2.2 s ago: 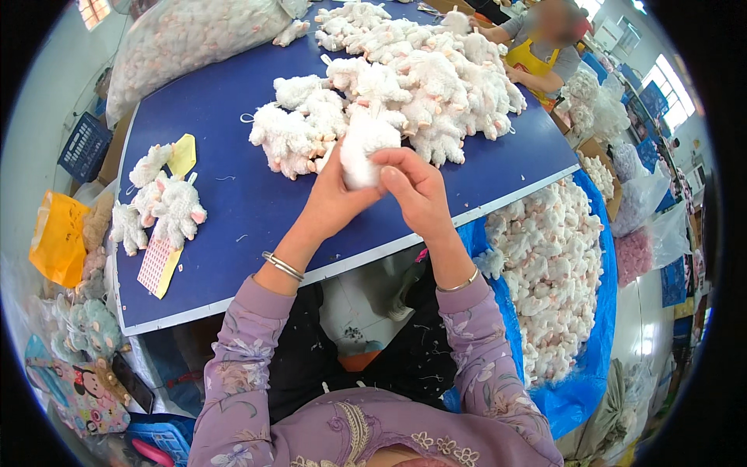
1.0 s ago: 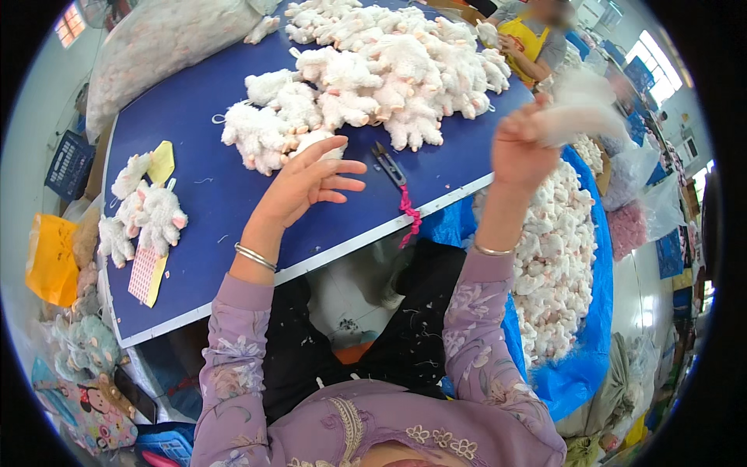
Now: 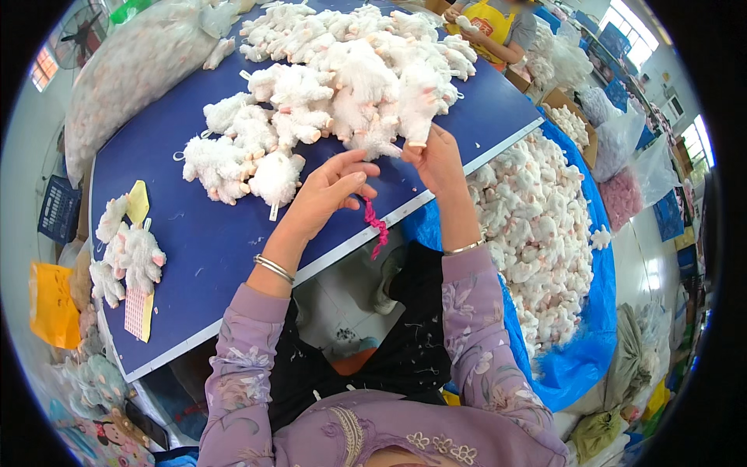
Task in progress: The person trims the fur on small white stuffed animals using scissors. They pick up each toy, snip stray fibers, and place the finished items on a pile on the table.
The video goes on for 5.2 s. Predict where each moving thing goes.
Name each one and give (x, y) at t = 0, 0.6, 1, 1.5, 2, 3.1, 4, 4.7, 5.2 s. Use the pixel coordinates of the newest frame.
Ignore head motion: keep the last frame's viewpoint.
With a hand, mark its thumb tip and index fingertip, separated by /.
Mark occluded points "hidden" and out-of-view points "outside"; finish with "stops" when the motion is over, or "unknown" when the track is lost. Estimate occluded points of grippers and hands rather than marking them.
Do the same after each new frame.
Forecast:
white plush lamb: (420, 100) (350, 141) (352, 145) (608, 207) hidden hidden hidden hidden hidden
white plush lamb: (373, 131) (375, 130) (375, 130) (376, 130) (368, 149) (364, 140) (346, 145) (565, 56) hidden
left hand: (359, 173)/(365, 158) (322, 141)/(333, 135) (327, 142)/(340, 140) (316, 138)/(340, 140) (382, 182)/(343, 130) (324, 140)/(343, 139) (352, 156)/(357, 158) (331, 145)/(350, 138) (338, 151)/(357, 154)
right hand: (420, 126)/(410, 128) (395, 151)/(383, 148) (379, 156)/(370, 158) (387, 147)/(394, 136) (400, 127)/(394, 142) (385, 144)/(371, 139) (373, 148)/(368, 140) (546, 112)/(518, 79) (413, 130)/(420, 119)

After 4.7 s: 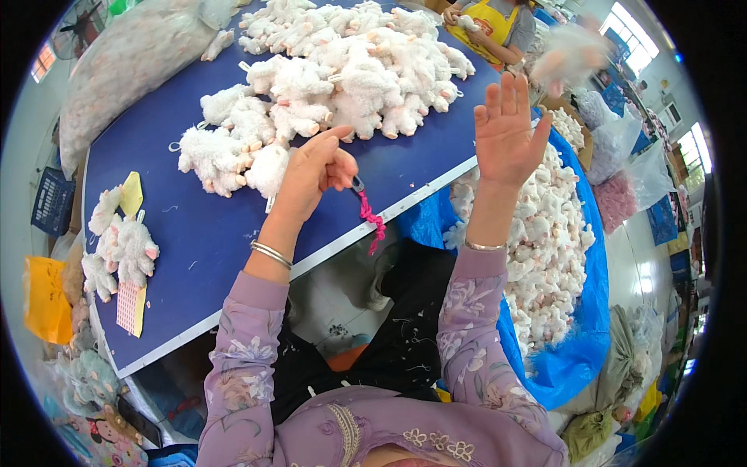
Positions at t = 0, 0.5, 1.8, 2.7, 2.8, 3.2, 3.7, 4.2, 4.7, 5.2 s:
white plush lamb: (404, 114) (408, 116) (310, 137) (325, 136) (334, 139) (342, 141) (340, 138) (687, 212) hidden hidden
white plush lamb: (364, 93) (364, 93) (364, 93) (364, 93) (364, 93) (364, 93) (364, 93) (364, 93) (406, 90) (344, 148)
left hand: (331, 138)/(350, 132) (338, 145)/(356, 148) (314, 132)/(322, 122) (319, 132)/(348, 124) (324, 135)/(351, 130) (341, 140)/(353, 132) (324, 133)/(337, 127) (318, 131)/(344, 141) (337, 140)/(346, 139) (344, 147)/(344, 134)
right hand: (547, 113)/(520, 79) (413, 127)/(419, 116) (329, 179)/(338, 174) (373, 140)/(375, 129) (368, 144)/(367, 135) (389, 136)/(392, 147) (376, 139)/(374, 149) (457, 89)/(452, 81) (405, 106)/(405, 95) (404, 123)/(390, 119)

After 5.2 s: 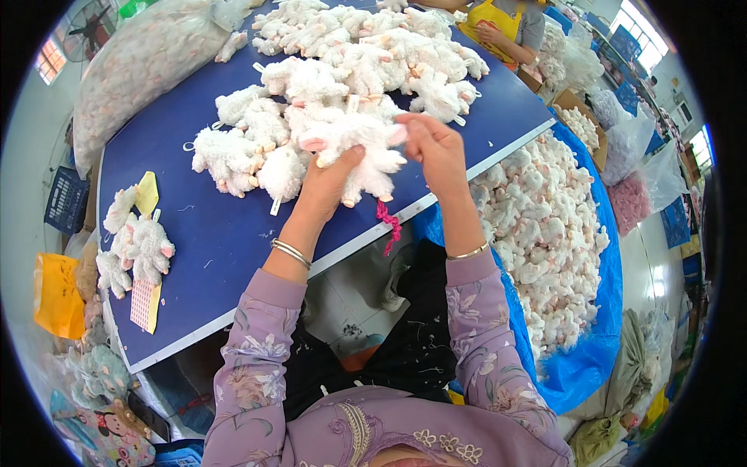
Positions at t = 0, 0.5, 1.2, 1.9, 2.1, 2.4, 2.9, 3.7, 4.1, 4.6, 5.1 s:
white plush lamb: (356, 149) (346, 145) (323, 142) (370, 145) (367, 147) (364, 158) (477, 78) hidden hidden hidden hidden
white plush lamb: (379, 109) (379, 109) (379, 109) (379, 109) (379, 109) (379, 109) (379, 109) (383, 114) (359, 132) (369, 141) (337, 139)
left hand: (357, 148)/(357, 136) (345, 138)/(348, 132) (325, 132)/(331, 122) (333, 138)/(351, 129) (338, 132)/(357, 126) (337, 136)/(349, 128) (302, 126)/(322, 129) (347, 140)/(349, 140) (346, 134)/(351, 132) (357, 144)/(363, 149) (341, 140)/(351, 133)
right hand: (417, 124)/(403, 120) (384, 152)/(382, 138) (367, 164)/(378, 160) (395, 143)/(386, 144) (392, 145)/(385, 150) (385, 152)/(381, 157) (497, 104)/(477, 88) (396, 146)/(402, 137) (378, 161)/(376, 148) (377, 157)/(377, 139) (393, 159)/(383, 148)

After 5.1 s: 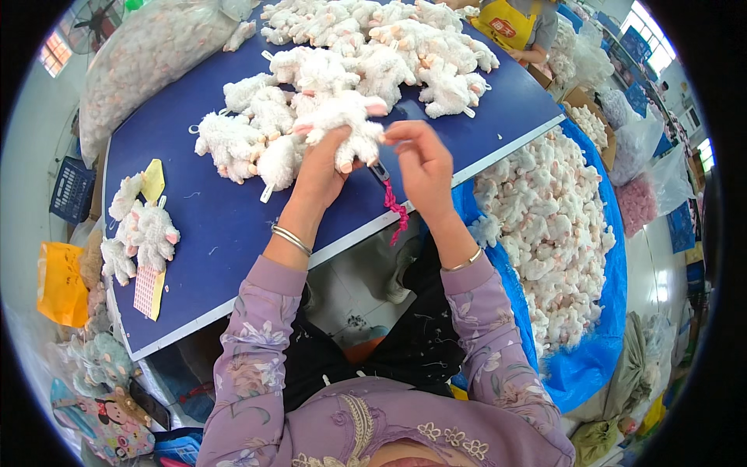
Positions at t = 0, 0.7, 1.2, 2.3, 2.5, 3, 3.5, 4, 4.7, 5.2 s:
white plush lamb: (344, 126) (330, 118) (605, 71) hidden hidden hidden hidden hidden hidden hidden
white plush lamb: (383, 72) (383, 72) (383, 72) (377, 79) (370, 82) (379, 124) (332, 118) (331, 118) (376, 123) (344, 114)
left hand: (348, 128)/(359, 121) (347, 125)/(353, 119) (355, 126)/(364, 133) (362, 136)/(367, 143) (366, 139)/(371, 146) (356, 123)/(374, 130) (337, 121)/(355, 137) (338, 127)/(352, 135) (364, 133)/(370, 157) (356, 125)/(365, 129)
right hand: (401, 148)/(391, 137) (376, 135)/(376, 142) (498, 79)/(478, 63) (392, 97)/(399, 94) (366, 117)/(372, 105) (413, 132)/(404, 133) (368, 150)/(369, 127) (365, 141)/(374, 132) (400, 122)/(393, 123) (390, 139)/(381, 133)

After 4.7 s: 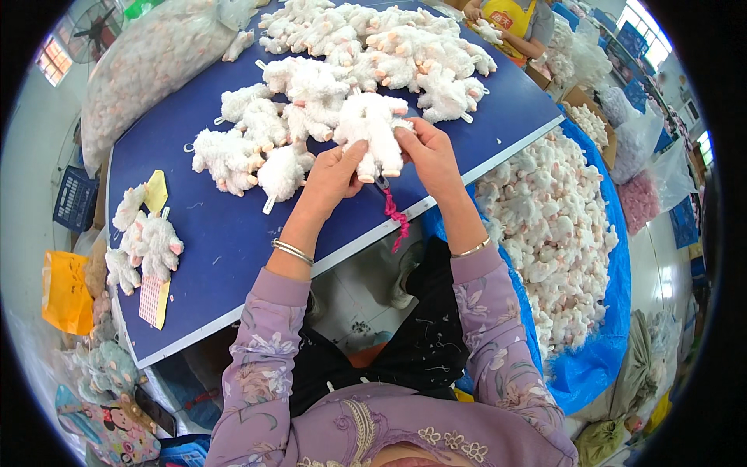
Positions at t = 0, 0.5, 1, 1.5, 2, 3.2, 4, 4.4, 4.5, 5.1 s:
white plush lamb: (372, 132) (341, 125) (320, 127) (320, 129) (332, 130) hidden hidden hidden hidden hidden
white plush lamb: (284, 172) (284, 172) (284, 172) (284, 172) (284, 172) (335, 151) (332, 170) (324, 170) (327, 168) (341, 180)
left hand: (361, 142)/(368, 166) (353, 135)/(362, 138) (341, 132)/(338, 122) (333, 132)/(345, 133) (346, 137)/(355, 133) (313, 141)/(325, 136) (313, 146)/(324, 145) (304, 132)/(313, 131) (302, 131)/(316, 133) (329, 142)/(337, 141)
right hand: (398, 130)/(390, 131) (387, 148)/(378, 142) (364, 149)/(363, 154) (372, 152)/(372, 132) (388, 131)/(379, 134) (359, 156)/(364, 142) (358, 164)/(365, 154) (360, 167)/(368, 163) (365, 161)/(373, 158) (358, 158)/(352, 153)

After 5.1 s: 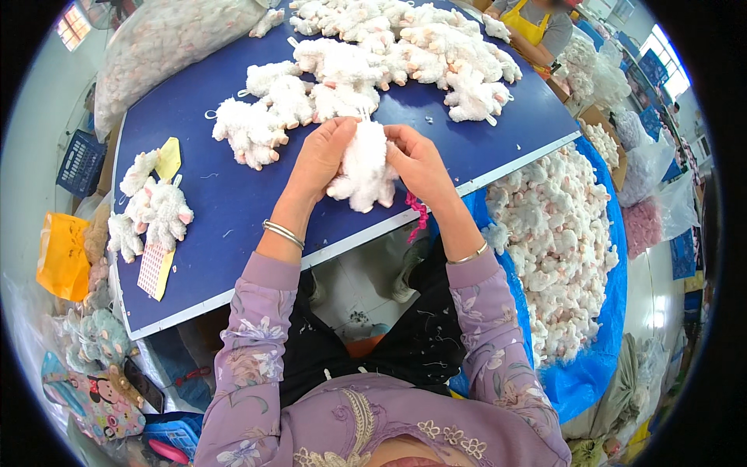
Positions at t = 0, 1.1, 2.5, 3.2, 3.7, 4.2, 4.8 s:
white plush lamb: (365, 165) (649, 146) hidden hidden hidden hidden hidden
white plush lamb: (247, 130) (251, 132) (346, 114) (360, 122) (364, 123) (443, 84) hidden
white plush lamb: hidden hidden (351, 176) (351, 176) (351, 176) (351, 176) (346, 140)
left hand: (357, 126)/(364, 127) (224, 108)/(216, 104) (344, 124)/(348, 118) (332, 116)/(350, 130) (361, 128)/(369, 137) (340, 116)/(365, 123) (294, 108)/(316, 110)
right hand: (383, 145)/(377, 139) (586, 129)/(571, 110) (362, 167)/(357, 162) (397, 122)/(392, 122) (388, 129)/(385, 129) (473, 109)/(470, 93) (370, 158)/(374, 143)

